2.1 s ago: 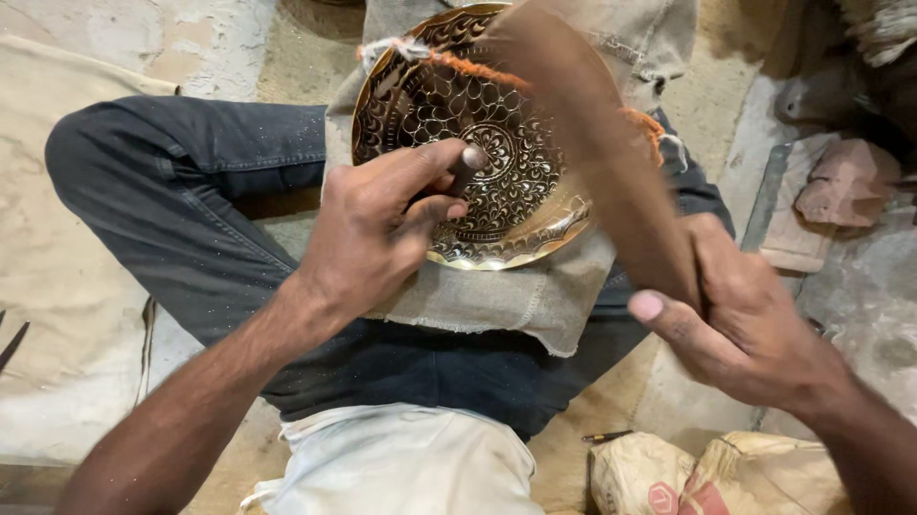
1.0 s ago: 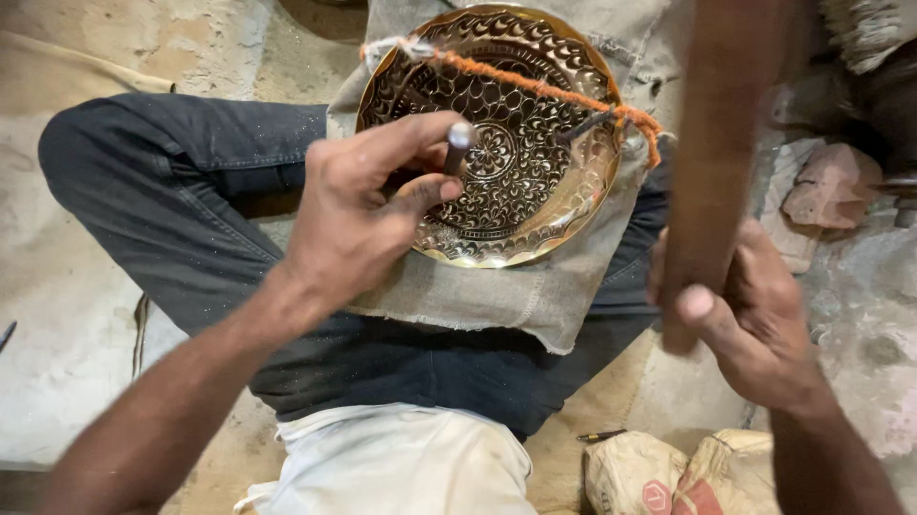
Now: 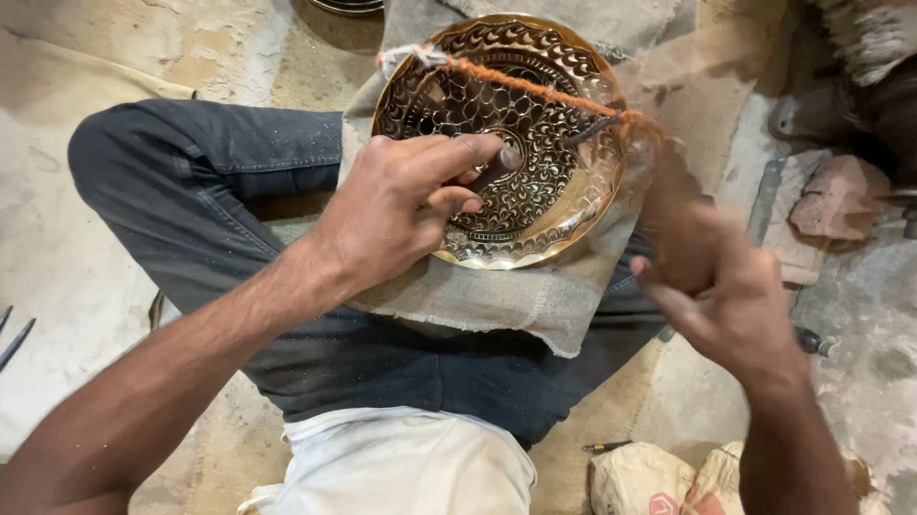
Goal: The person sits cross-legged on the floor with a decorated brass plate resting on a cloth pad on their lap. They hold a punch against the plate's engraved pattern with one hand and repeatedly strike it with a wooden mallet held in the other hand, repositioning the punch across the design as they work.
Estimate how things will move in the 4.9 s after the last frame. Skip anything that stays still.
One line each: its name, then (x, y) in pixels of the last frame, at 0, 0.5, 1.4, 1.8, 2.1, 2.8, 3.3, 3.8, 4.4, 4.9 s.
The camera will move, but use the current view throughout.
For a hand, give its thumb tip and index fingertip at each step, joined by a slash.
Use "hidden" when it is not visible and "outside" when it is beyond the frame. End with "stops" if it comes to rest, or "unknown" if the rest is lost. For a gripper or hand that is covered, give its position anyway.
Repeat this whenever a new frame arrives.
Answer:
wooden mallet: (681, 179) (668, 163) (762, 116) (691, 148) (739, 161) (709, 223) (634, 241) (726, 248) (630, 256) (732, 243)
metal punch: (496, 167) (524, 140) (579, 119) (591, 111) (597, 112) (579, 143) (561, 153) (544, 163) (533, 166) (530, 173)
left hand: (481, 199)/(502, 142) (490, 162)/(531, 117) (533, 136)/(591, 90) (545, 129)/(607, 82) (570, 144)/(607, 88) (532, 157)/(591, 115) (525, 176)/(573, 128) (506, 180)/(553, 137) (476, 162)/(543, 141) (472, 170)/(537, 145)
right hand: (645, 276)/(674, 213) (648, 248)/(695, 186) (683, 234)/(729, 182) (699, 237)/(747, 171) (708, 243)/(737, 193) (679, 332)/(691, 284) (633, 353)/(646, 310) (639, 359)/(650, 321) (617, 362)/(642, 333) (656, 371)/(664, 330)

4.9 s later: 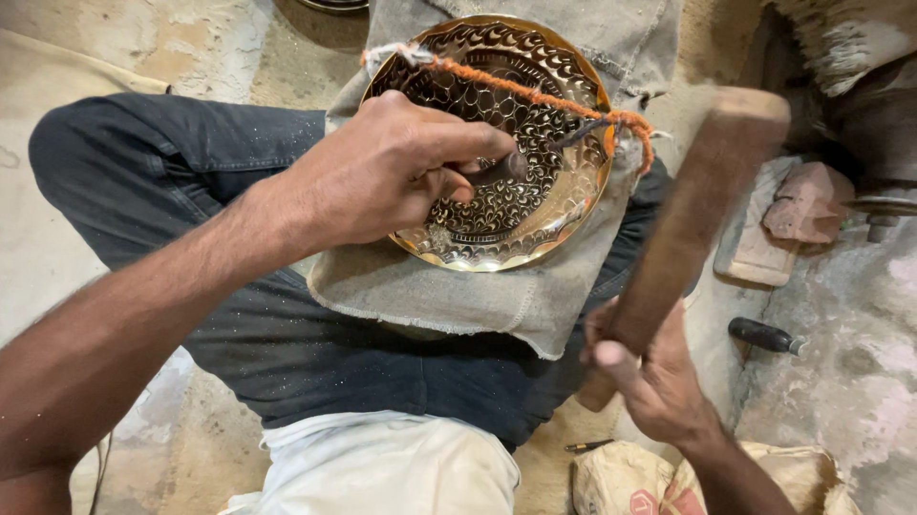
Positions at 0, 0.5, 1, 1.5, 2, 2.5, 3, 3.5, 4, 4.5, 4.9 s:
wooden mallet: (683, 236) (599, 249) (673, 221) (580, 150) (569, 122) (513, 111) (554, 109) (506, 154) (572, 121) (543, 163) (634, 139)
metal punch: (500, 170) (500, 180) (501, 192) (429, 172) (426, 186) (446, 179) (453, 169) (455, 177) (492, 172) (491, 180) (499, 170)
engraved brass plate: (487, 145) (487, 145) (487, 145) (465, 161) (482, 149) stops
left hand: (448, 167)/(506, 145) (477, 193)/(513, 161) (466, 195)/(527, 175) (423, 207)/(441, 152) (432, 218)/(438, 164) (436, 206)/(451, 163) (451, 192)/(459, 145) (458, 192)/(454, 151) (473, 195)/(504, 148) (478, 196)/(495, 163) (476, 188)/(498, 169)
right hand: (617, 353)/(626, 318) (604, 359)/(618, 323) (607, 274)/(649, 263) (553, 246)/(602, 210) (621, 236)/(670, 153) (627, 199)/(616, 127) (606, 200)/(622, 123) (624, 228)/(613, 167) (613, 216)/(654, 150) (622, 253)/(640, 202) (627, 229)/(652, 168)

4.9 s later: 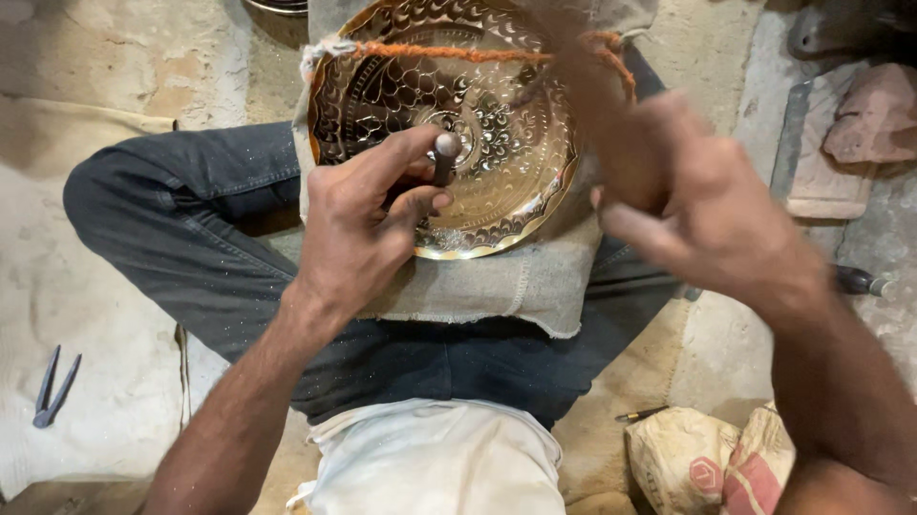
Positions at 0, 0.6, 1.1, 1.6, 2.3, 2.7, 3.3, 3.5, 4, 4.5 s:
wooden mallet: (602, 93) (602, 87) (586, 118) (517, 148) (604, 208) (596, 206) (535, 198) (540, 199) (614, 194) (610, 201)
metal punch: (444, 160) (447, 161) (448, 162) (447, 178) (475, 204) (467, 200) (438, 192) (439, 195) (450, 194) (448, 201)
left hand: (424, 185)/(440, 161) (428, 182)/(454, 127) (430, 180)/(451, 151) (435, 191)/(456, 147) (443, 216)/(491, 178) (448, 224)/(481, 180) (438, 220)/(460, 163) (432, 214)/(458, 160) (428, 215)/(452, 163) (428, 219)/(454, 186)
right hand: (611, 204)/(629, 125) (615, 183)/(643, 133) (615, 222)/(632, 152) (615, 239)/(626, 185) (590, 338)/(605, 265) (609, 350)/(624, 290) (583, 321)/(600, 275) (574, 329)/(595, 277) (599, 330)/(622, 278) (583, 341)/(613, 298)

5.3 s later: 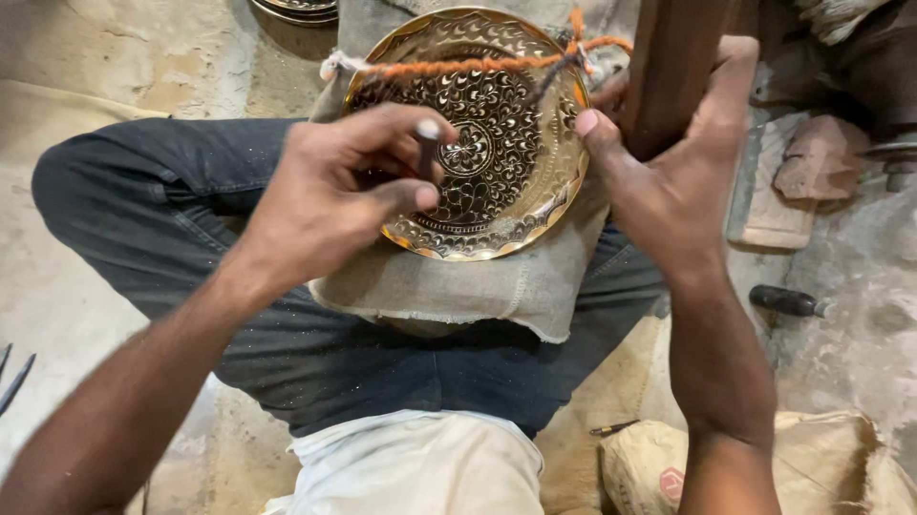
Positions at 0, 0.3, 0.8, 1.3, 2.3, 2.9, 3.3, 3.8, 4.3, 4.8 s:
wooden mallet: (673, 64) (672, 147) (607, 229) (629, 211) (662, 160) (666, 141) (590, 165) (602, 174) (698, 144) (614, 154)
metal punch: (427, 150) (522, 199) (529, 199) (513, 161) (512, 162) (512, 163) (513, 165) (515, 158) (524, 170) (516, 154)
left hand: (434, 197)/(451, 135) (481, 203)/(539, 179) (500, 197)/(555, 179) (489, 188)/(535, 149) (477, 173)/(516, 150) (470, 172)/(525, 132) (479, 177)/(530, 139) (486, 180)/(531, 142) (493, 180)/(539, 146) (493, 176)/(527, 123)
right hand: (586, 130)/(653, 89) (599, 250)/(647, 221) (614, 279)/(637, 242) (599, 266)/(636, 238) (621, 233)/(645, 198) (609, 239)/(642, 206) (609, 244)/(633, 202) (606, 254)/(642, 205) (622, 240)/(656, 204) (632, 225)/(671, 180)

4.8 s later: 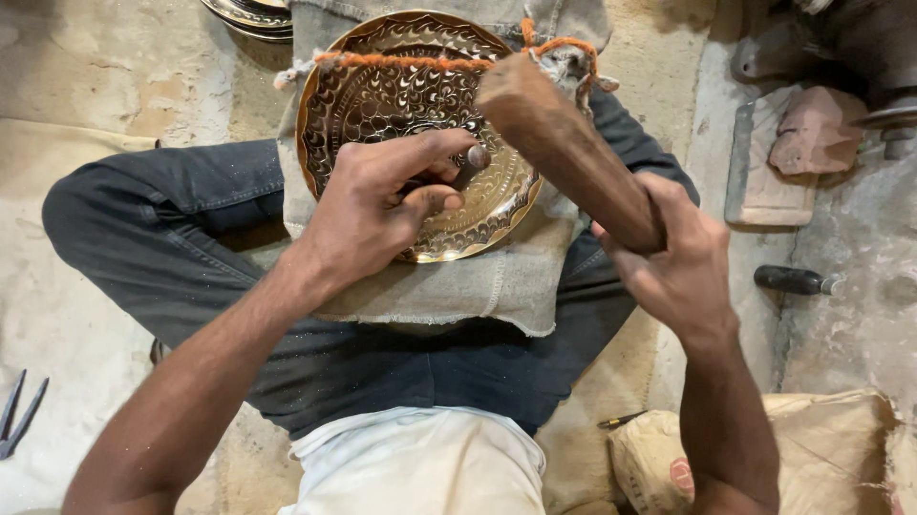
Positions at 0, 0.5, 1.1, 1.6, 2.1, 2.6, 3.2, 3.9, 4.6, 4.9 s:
wooden mallet: (576, 157) (646, 95) (595, 131) (632, 107) (553, 141) (533, 163) (568, 117) (568, 134) (549, 104) (626, 77)
left hand: (450, 190)/(475, 137) (441, 190)/(469, 136) (449, 193)/(466, 153) (446, 193)/(474, 149) (456, 199)/(465, 164) (451, 204)/(478, 155) (449, 196)/(475, 143) (449, 194)/(472, 150) (445, 189)/(464, 136) (434, 190)/(464, 136)
right hand: (601, 227)/(633, 181) (593, 192)/(624, 148) (604, 210)/(621, 169) (596, 228)/(624, 181) (588, 226)/(622, 180) (595, 237)/(602, 188) (568, 226)/(618, 154) (607, 215)/(629, 158) (605, 173)/(619, 120) (599, 202)/(629, 138)

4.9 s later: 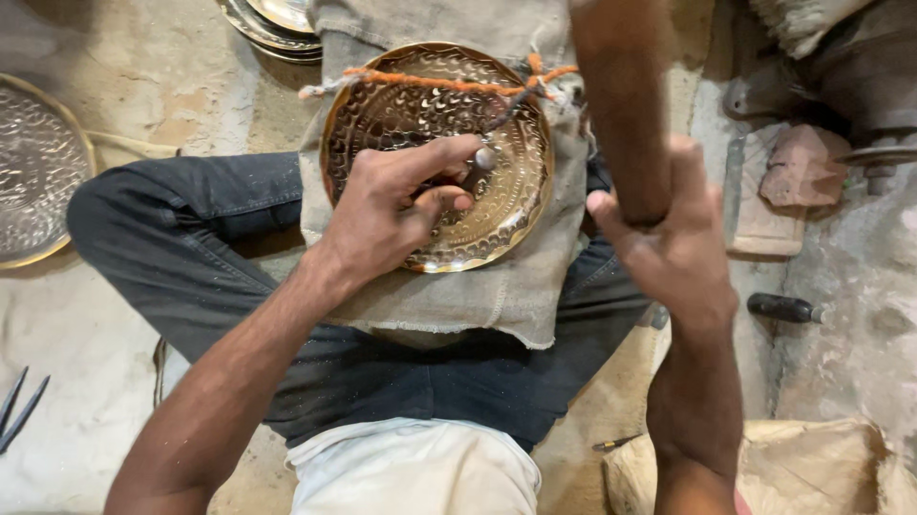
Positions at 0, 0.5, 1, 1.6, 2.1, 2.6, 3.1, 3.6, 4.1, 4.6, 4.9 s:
wooden mallet: (628, 93) (531, 152) (534, 146) (529, 148) (662, 84) (541, 122) (603, 99) (509, 118) (516, 113) (589, 81) (530, 101)
metal punch: (476, 169) (470, 177) (475, 174) (476, 173) (461, 158) (461, 159) (460, 152) (457, 157) (458, 150) (460, 153) (334, 94)
left hand: (446, 192)/(477, 141) (457, 191)/(475, 155) (460, 189)/(482, 147) (459, 193)/(474, 157) (446, 181)/(468, 137) (449, 177)/(463, 132) (449, 174)/(464, 127) (442, 170)/(462, 124) (439, 172)/(459, 132) (438, 175)/(459, 130) (373, 140)/(345, 74)
right hand: (600, 208)/(630, 149) (599, 212)/(621, 157) (596, 217)/(603, 164) (583, 218)/(608, 166) (586, 173)/(618, 149) (621, 180)/(620, 144) (588, 151)/(603, 141) (610, 169)/(601, 140) (597, 162)/(600, 141) (596, 165)/(597, 138) (535, 207)/(542, 172)

